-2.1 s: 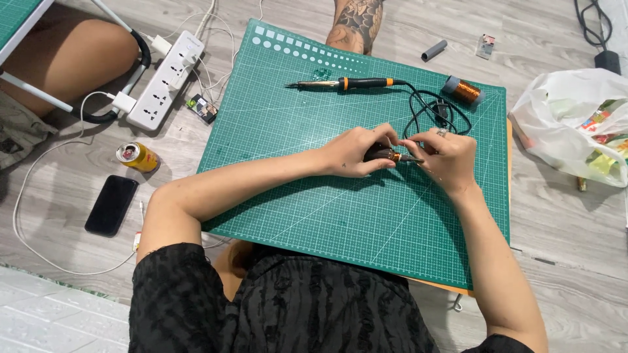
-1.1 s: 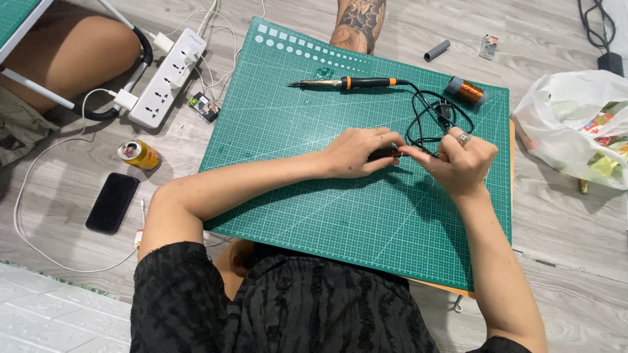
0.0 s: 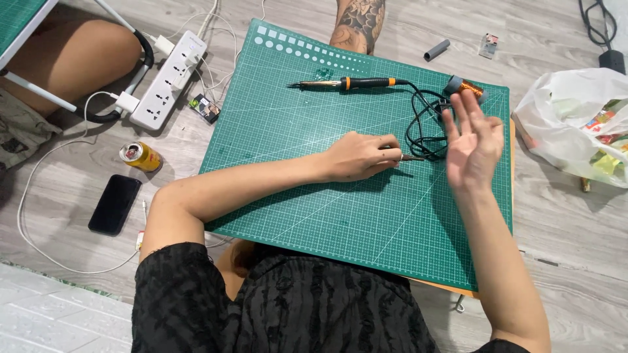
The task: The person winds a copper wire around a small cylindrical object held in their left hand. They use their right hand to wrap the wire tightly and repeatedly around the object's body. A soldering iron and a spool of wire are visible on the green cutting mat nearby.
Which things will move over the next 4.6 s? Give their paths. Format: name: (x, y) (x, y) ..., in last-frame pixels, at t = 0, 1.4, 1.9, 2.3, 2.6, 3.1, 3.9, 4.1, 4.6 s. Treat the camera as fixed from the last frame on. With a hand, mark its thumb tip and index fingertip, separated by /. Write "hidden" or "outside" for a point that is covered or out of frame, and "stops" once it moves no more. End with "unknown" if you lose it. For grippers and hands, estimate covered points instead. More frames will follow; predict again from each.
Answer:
dark cylindrical motor rotor with copper windings: (385, 153) (378, 140) (375, 141) (380, 158) (378, 168) (380, 149) (376, 141) (374, 136) (378, 162)
left hand: (396, 160)/(393, 159) (396, 140)/(389, 138) (394, 139)/(395, 139) (396, 166)/(396, 154) (388, 175)/(392, 164) (391, 154)/(392, 139) (393, 145)/(391, 134) (392, 138)/(389, 128) (396, 170)/(397, 162)
right hand: (474, 114)/(482, 120) (403, 154)/(397, 148) (406, 152)/(400, 150) (406, 152)/(405, 151) (407, 153)/(409, 156) (402, 155)/(401, 158) (407, 155)/(403, 158) (404, 153)/(398, 156) (405, 149)/(400, 147)

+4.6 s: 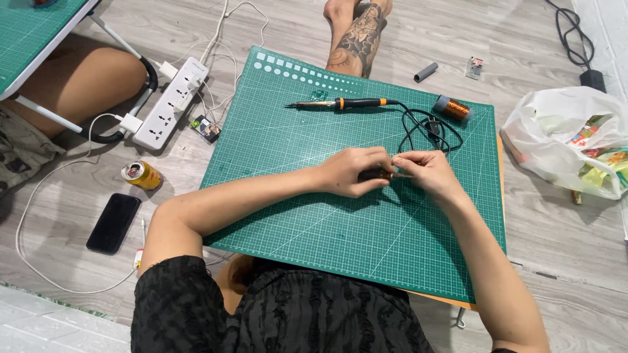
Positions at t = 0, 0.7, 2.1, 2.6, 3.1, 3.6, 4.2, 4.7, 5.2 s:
dark cylindrical motor rotor with copper windings: (371, 174) (375, 162) (361, 135) (368, 155) (373, 178) (370, 169) (353, 137) (366, 195) (369, 190)
left hand: (389, 181)/(389, 173) (382, 167)/(386, 154) (372, 130)/(376, 124) (384, 157)/(388, 150) (388, 188)/(390, 163) (384, 177)/(385, 171) (368, 137)/(365, 131) (376, 204)/(382, 189) (378, 202)/(385, 168)
right hand: (397, 161)/(392, 159) (394, 165)/(389, 162) (400, 162)/(390, 150) (397, 159)/(389, 152) (401, 152)/(414, 161) (411, 144)/(419, 150) (404, 175)/(383, 160) (397, 169)/(389, 154) (404, 155)/(430, 176)

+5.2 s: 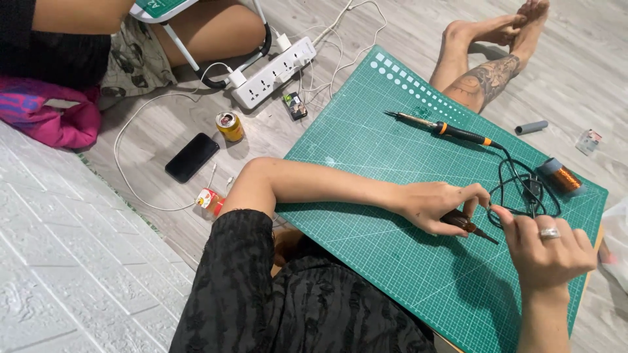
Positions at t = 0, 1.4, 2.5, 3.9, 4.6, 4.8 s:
dark cylindrical motor rotor with copper windings: (455, 219) (456, 191) (460, 212) (472, 190) (461, 218) (462, 218)
left hand: (459, 234)/(484, 203) (473, 199)/(470, 192) (463, 220)/(484, 198) (488, 194)/(488, 189) (472, 232)/(489, 217) (472, 229)/(487, 212)
right hand: (504, 198)/(527, 230) (488, 221)/(492, 217) (497, 203)/(520, 229) (478, 216)/(471, 227) (493, 204)/(505, 211) (495, 201)/(515, 213)

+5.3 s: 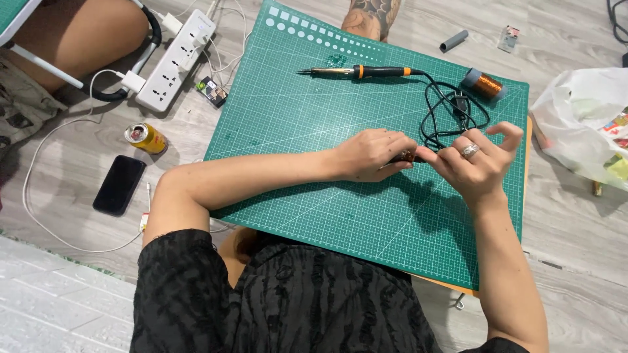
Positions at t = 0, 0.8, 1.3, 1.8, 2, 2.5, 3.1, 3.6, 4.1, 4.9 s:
dark cylindrical motor rotor with copper windings: (400, 156) (395, 152) (397, 150) (396, 148) (395, 145) (394, 133) (382, 115) (397, 166) (393, 166) (396, 148)
left hand: (409, 164)/(412, 151) (397, 163)/(401, 147) (401, 162)/(408, 143) (405, 156)/(408, 144) (405, 155)/(404, 143) (405, 140)/(405, 136) (397, 110)/(395, 113) (407, 172)/(415, 171) (401, 169)/(407, 161) (403, 157)/(415, 134)
right hand: (419, 135)/(448, 160) (414, 135)/(447, 158) (410, 135)/(455, 153) (407, 137)/(450, 159) (408, 133)/(448, 155) (421, 139)/(449, 156) (412, 144)/(426, 174) (415, 144)/(424, 163) (419, 132)/(436, 146) (420, 134)/(448, 148)

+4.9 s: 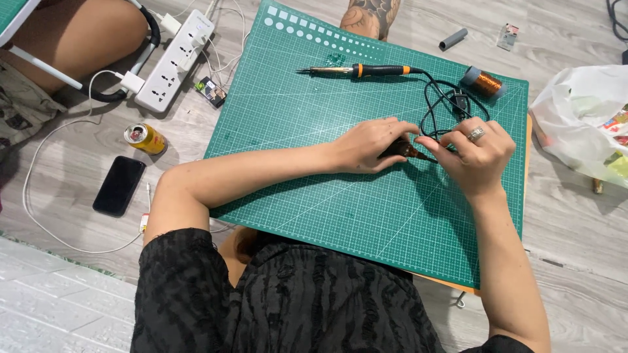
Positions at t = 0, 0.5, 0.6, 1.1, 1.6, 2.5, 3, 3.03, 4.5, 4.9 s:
dark cylindrical motor rotor with copper windings: (396, 147) (399, 143) (398, 138) (391, 111) (401, 151) (399, 130) (400, 136) (402, 140) (401, 147) (400, 148)
left hand: (404, 156)/(415, 132) (406, 150)/(415, 140) (405, 143)/(416, 135) (399, 111)/(407, 112) (409, 159)/(417, 146) (407, 135)/(412, 137) (408, 143)/(422, 147) (408, 145)/(422, 149) (405, 155)/(413, 140) (403, 161)/(412, 144)
right hand: (420, 133)/(449, 146) (420, 136)/(452, 148) (421, 137)/(450, 141) (421, 136)/(410, 133) (429, 125)/(434, 126) (428, 139)/(437, 147) (425, 135)/(417, 136) (423, 135)/(418, 136) (419, 137)/(434, 143) (417, 140)/(439, 142)

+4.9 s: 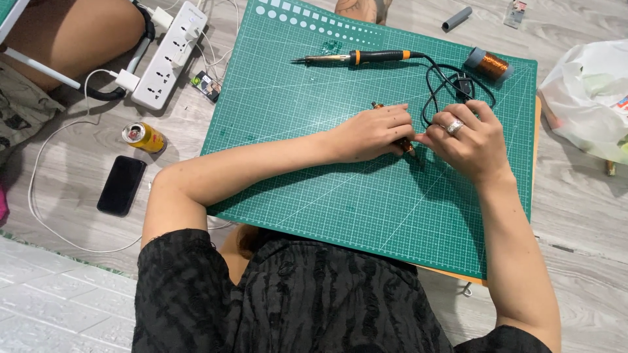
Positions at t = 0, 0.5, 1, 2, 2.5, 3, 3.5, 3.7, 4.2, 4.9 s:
dark cylindrical motor rotor with copper windings: (398, 137) (398, 136) (395, 136) (384, 136) (362, 97) (358, 92) (363, 93) (363, 92) (366, 95) (362, 90)
left hand: (402, 151)/(411, 132) (404, 145)/(410, 139) (404, 128)/(405, 130) (398, 113)/(400, 124) (363, 74)/(366, 78) (362, 69)/(365, 73) (365, 69)/(369, 74) (367, 69)/(371, 74) (370, 70)/(375, 76) (364, 66)/(367, 70)
right hand: (415, 128)/(438, 130) (416, 135)/(440, 132) (410, 122)/(435, 139) (438, 102)/(435, 123) (394, 145)/(393, 150) (459, 100)/(444, 111) (473, 90)/(463, 99) (470, 91)/(461, 98) (418, 127)/(413, 122) (396, 141)/(378, 145)

